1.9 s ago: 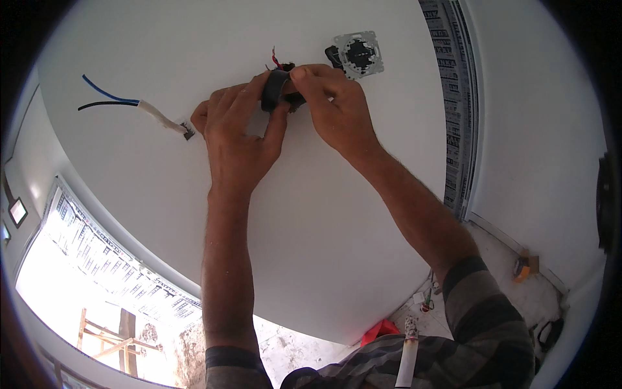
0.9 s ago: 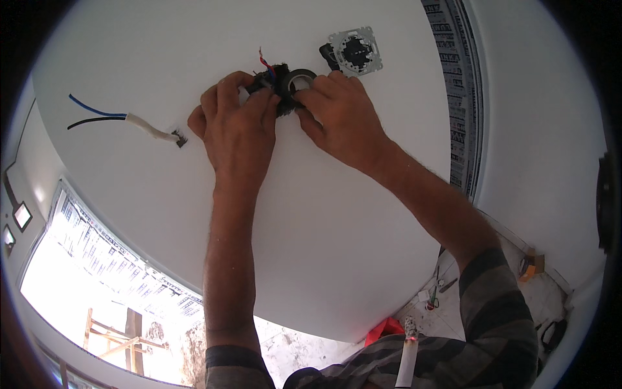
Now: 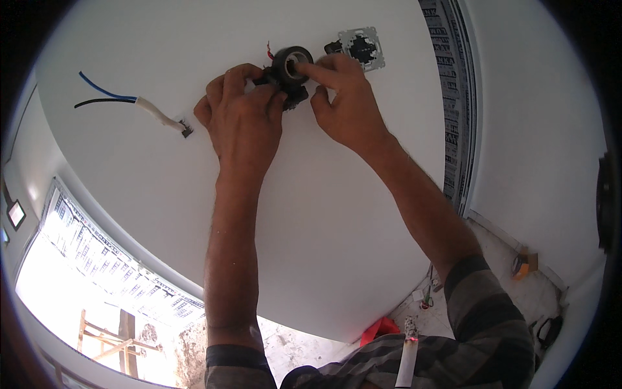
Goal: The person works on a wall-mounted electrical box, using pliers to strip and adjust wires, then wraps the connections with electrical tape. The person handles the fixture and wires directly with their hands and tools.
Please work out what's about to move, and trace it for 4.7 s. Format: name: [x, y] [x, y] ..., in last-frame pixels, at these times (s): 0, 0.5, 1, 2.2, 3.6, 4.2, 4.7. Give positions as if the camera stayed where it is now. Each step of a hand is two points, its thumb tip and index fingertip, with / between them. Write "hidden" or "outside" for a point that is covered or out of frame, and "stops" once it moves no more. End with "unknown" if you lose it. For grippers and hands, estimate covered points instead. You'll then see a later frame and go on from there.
roll of black electrical tape: [293, 65] [282, 92] [306, 106] [314, 119] [329, 118] [306, 98] hidden
red and blue wire bundle: [271, 56] [271, 62] [276, 67] [279, 68] [256, 81] [259, 74] [264, 73]
left hand: [274, 98]/[272, 90] [270, 97]/[269, 91] [276, 94]/[271, 90] [286, 101]/[286, 91] [260, 115]/[260, 106] [258, 113]/[258, 102] [269, 112]/[268, 99]
right hand: [307, 92]/[300, 70] [285, 102]/[283, 95] [302, 121]/[304, 109] [296, 137]/[306, 129] [303, 119]/[300, 108] [289, 96]/[288, 95] [278, 86]/[278, 73]

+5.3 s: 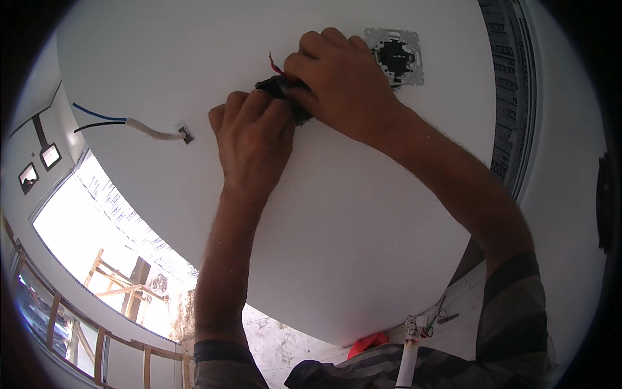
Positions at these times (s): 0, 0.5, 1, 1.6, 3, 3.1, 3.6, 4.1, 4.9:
roll of black electrical tape: hidden hidden hidden hidden hidden hidden hidden [350, 112] [333, 144]
red and blue wire bundle: [283, 76] [285, 92] [284, 90] [283, 88] [286, 83] [286, 81] [298, 94] [298, 94] [289, 91]
left hand: [287, 114]/[284, 118] [291, 116]/[283, 114] [292, 116]/[286, 116] [289, 111]/[280, 121] [281, 101]/[283, 98] [283, 105]/[285, 94] [293, 110]/[291, 104] [292, 109]/[289, 105] [281, 109]/[281, 97]
right hand: [300, 88]/[290, 72] [293, 97]/[291, 87] [299, 96]/[297, 91] [294, 93]/[301, 93] [298, 93]/[297, 87] [299, 91]/[296, 86] [363, 80]/[357, 67] [326, 111]/[332, 108] [308, 134]/[309, 112]

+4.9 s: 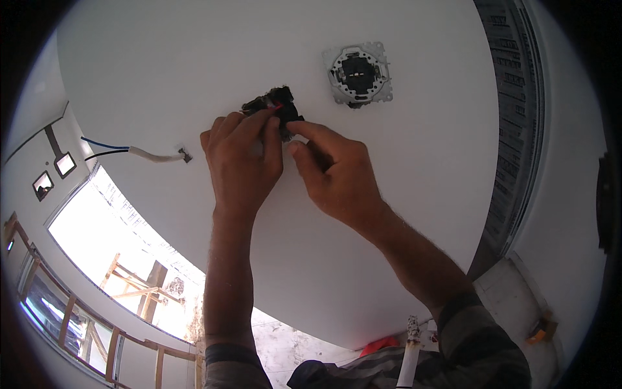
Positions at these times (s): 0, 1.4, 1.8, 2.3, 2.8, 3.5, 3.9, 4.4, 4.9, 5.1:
roll of black electrical tape: [320, 157] hidden hidden hidden hidden [361, 153] [390, 223] [389, 213] [375, 210] [382, 218]
red and blue wire bundle: [277, 107] [285, 102] [289, 98] [290, 98] [294, 99] [278, 103] [285, 120] [276, 119] stops
left hand: [271, 125]/[270, 114] [273, 112]/[272, 111] [274, 112]/[275, 112] [275, 108]/[275, 111] [283, 109]/[279, 112] [280, 114]/[270, 105] [284, 131]/[282, 124] [269, 127]/[273, 119] [267, 122]/[270, 114] [262, 133]/[258, 123]
right hand: [295, 149]/[296, 127] [295, 100]/[306, 98] [296, 90]/[305, 94] [305, 103]/[317, 105] [305, 104]/[305, 103] [336, 146]/[336, 139] [365, 214]/[365, 209] [363, 207]/[362, 201] [351, 204]/[351, 200] [357, 213]/[358, 211]

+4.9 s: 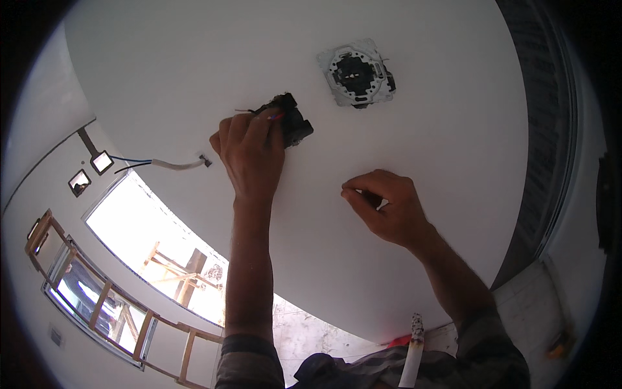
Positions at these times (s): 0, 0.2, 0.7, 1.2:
roll of black electrical tape: [372, 199] [382, 207] [384, 221] [415, 273]
left hand: [272, 122]/[273, 116] [268, 132]/[262, 124] [278, 119]/[271, 114] [279, 125]/[271, 117]
right hand: [349, 193]/[349, 189] [358, 202]/[358, 200] [364, 221]/[364, 219] [398, 272]/[399, 270]

